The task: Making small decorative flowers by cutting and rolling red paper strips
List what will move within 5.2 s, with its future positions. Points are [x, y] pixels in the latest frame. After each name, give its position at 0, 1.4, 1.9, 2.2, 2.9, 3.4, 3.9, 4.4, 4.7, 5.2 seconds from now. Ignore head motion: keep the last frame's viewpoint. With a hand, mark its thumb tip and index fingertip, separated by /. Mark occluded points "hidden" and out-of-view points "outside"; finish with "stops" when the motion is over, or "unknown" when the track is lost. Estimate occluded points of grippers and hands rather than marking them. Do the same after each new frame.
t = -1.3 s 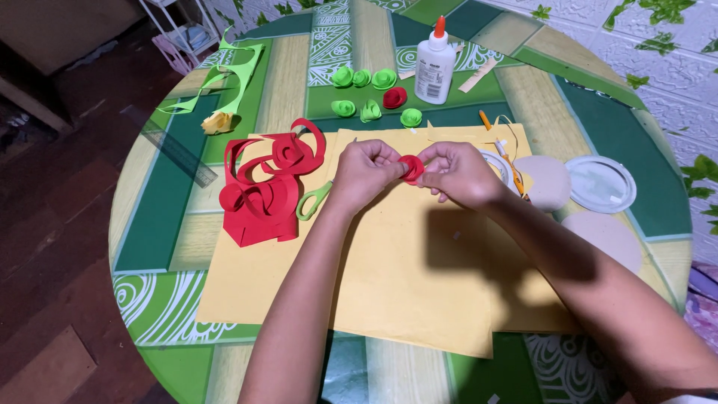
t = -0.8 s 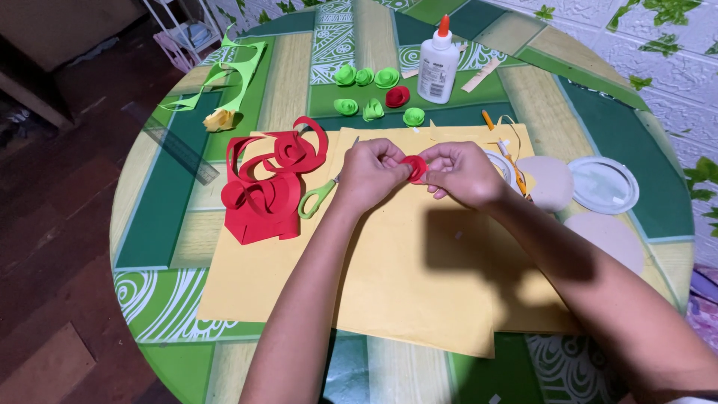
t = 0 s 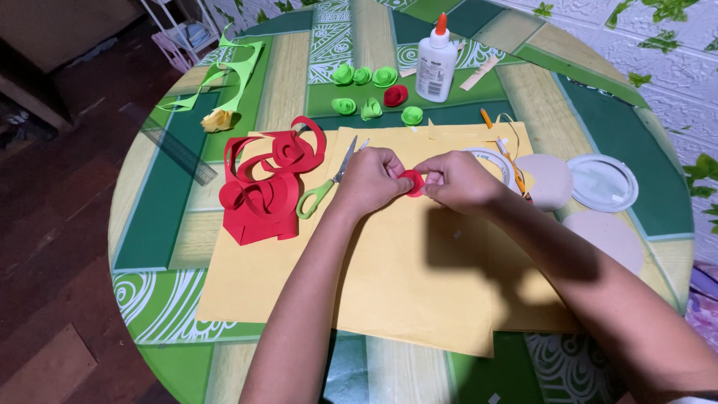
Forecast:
red rolled paper flower: [412, 183] [414, 185] [415, 186] [415, 185] [417, 185] [414, 162] [416, 163] [417, 159] [416, 160] [410, 162]
left hand: [406, 185]/[402, 180] [406, 182]/[403, 177] [394, 166]/[395, 167] [391, 165]/[393, 165] [403, 182]/[402, 183] [398, 159]/[401, 160] [400, 152]/[404, 147] [404, 154]/[402, 152] [409, 157]/[405, 152] [405, 164]/[405, 152]
right hand: [427, 192]/[414, 177] [432, 185]/[421, 175] [414, 220]/[403, 158] [403, 258]/[396, 178] [436, 182]/[433, 182] [437, 153]/[423, 143] [435, 160]/[419, 142] [435, 152]/[423, 139] [435, 153]/[423, 138] [433, 152]/[424, 128]

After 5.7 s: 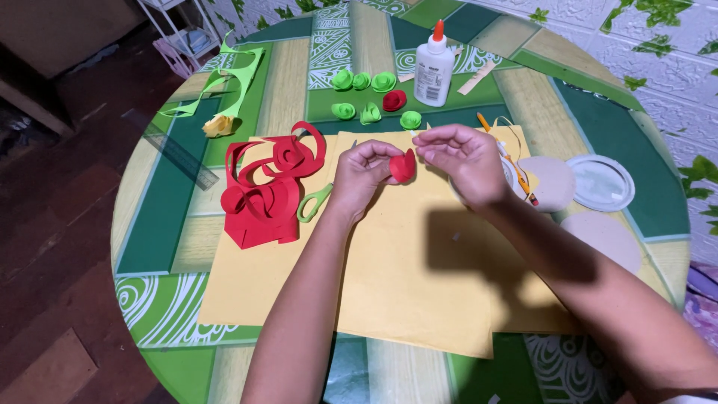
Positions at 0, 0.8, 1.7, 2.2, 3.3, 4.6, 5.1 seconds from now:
red rolled paper flower: [403, 167] [405, 163] [420, 179] stops
left hand: [402, 161]/[401, 150] [400, 159]/[402, 148] [388, 173]/[395, 172] [401, 179]/[396, 186] [401, 185]/[399, 194] [402, 180]/[399, 188] [411, 198]/[414, 191]
right hand: [423, 156]/[422, 135] [420, 166]/[413, 152] [443, 162]/[432, 160] [433, 170]/[434, 170] [434, 175]/[430, 173] [429, 172]/[404, 165] [436, 176]/[439, 175]

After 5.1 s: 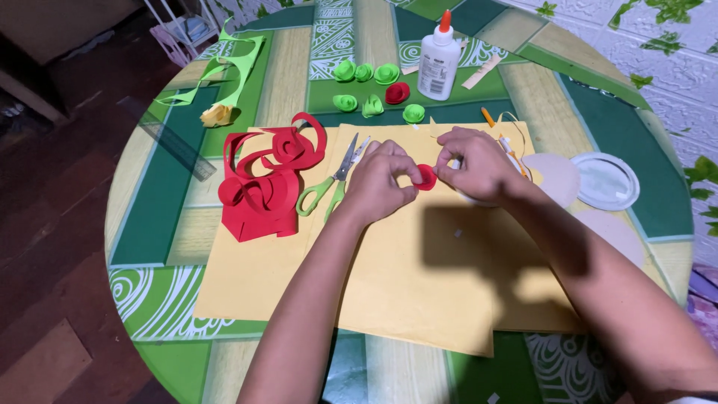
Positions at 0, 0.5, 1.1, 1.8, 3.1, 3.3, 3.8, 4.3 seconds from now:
red rolled paper flower: [425, 177] [424, 174] [423, 176] [421, 179] [414, 168] [415, 166] [421, 164] [425, 158]
left hand: [414, 192]/[417, 185] [410, 188]/[413, 185] [407, 188]/[409, 176] [410, 165]/[409, 162] [403, 165]/[406, 163] [403, 163]/[405, 160] [410, 164]/[407, 159] [416, 159]/[406, 153]
right hand: [440, 170]/[442, 170] [434, 172]/[434, 172] [432, 165]/[424, 159] [431, 183]/[433, 174] [427, 171]/[418, 153] [426, 173]/[419, 150] [433, 156]/[423, 147] [423, 170]/[422, 140]

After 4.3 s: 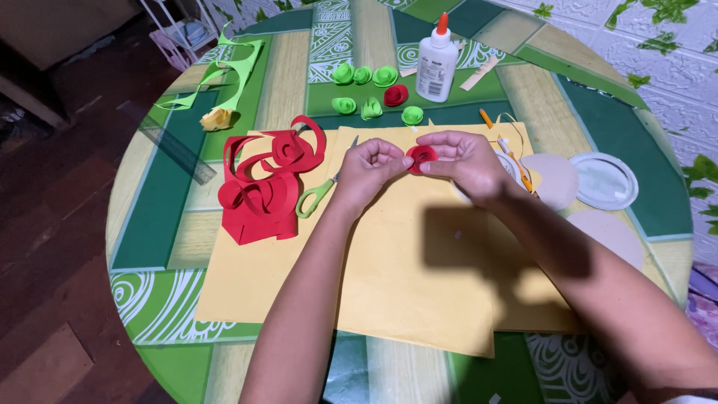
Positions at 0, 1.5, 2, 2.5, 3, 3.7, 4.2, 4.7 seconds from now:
red rolled paper flower: [422, 159] [427, 172] [427, 172] [421, 179] [426, 151] [424, 163] [424, 167] [446, 121]
left hand: [413, 161]/[403, 155] [387, 169]/[396, 163] [391, 170]/[397, 165] [397, 172]/[397, 167] [394, 170]/[396, 167] [409, 175]/[412, 159] [408, 175]/[409, 160] [402, 174]/[405, 160]
right hand: [420, 171]/[419, 141] [453, 167]/[444, 160] [449, 167]/[433, 158] [435, 185]/[433, 177] [444, 135]/[445, 134] [434, 163]/[427, 151] [436, 160]/[435, 156] [466, 115]/[465, 115]

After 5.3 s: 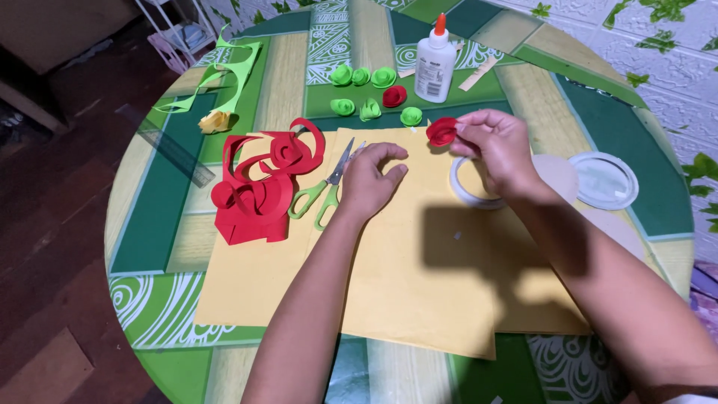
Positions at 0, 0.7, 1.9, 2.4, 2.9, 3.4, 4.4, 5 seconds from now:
red rolled paper flower: [442, 132] [412, 187] stops
red rolled paper flower: [394, 97] [394, 97] [394, 97] [392, 101] [394, 123] [393, 162] [384, 180] [387, 163]
left hand: [403, 168]/[405, 155] [381, 168]/[393, 163] [377, 165]/[391, 165] [383, 171]/[391, 169] [370, 161]/[382, 157] [366, 156]/[373, 144] [380, 185]/[384, 167] [383, 164]/[382, 149]
right hand: [457, 128]/[459, 121] [453, 172]/[438, 183] [447, 133]/[437, 123] [405, 101]/[396, 97] [416, 117]/[399, 111] [416, 159]/[400, 145] [411, 176]/[397, 171] [401, 185]/[399, 149]

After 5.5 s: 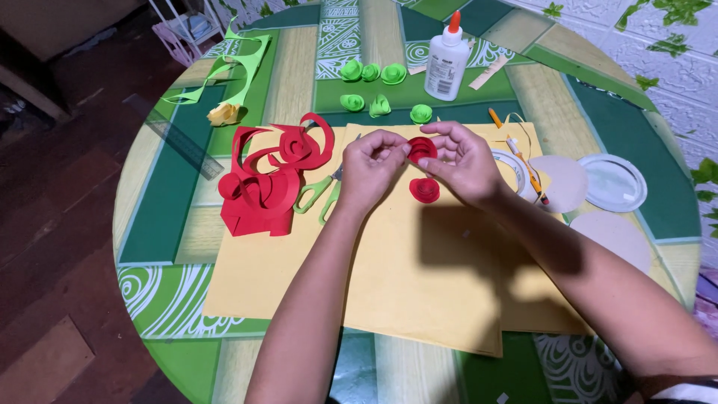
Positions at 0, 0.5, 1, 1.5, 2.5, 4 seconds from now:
left hand: [406, 149]/[406, 144] [407, 151]/[409, 149] [407, 161]/[410, 162] [409, 153]/[407, 157] [413, 160]/[420, 145] [417, 163]/[419, 166]
right hand: [418, 165]/[422, 129] [420, 162]/[423, 130] [422, 157]/[425, 128] [419, 164]/[421, 135] [428, 151]/[428, 133] [427, 147]/[430, 129]

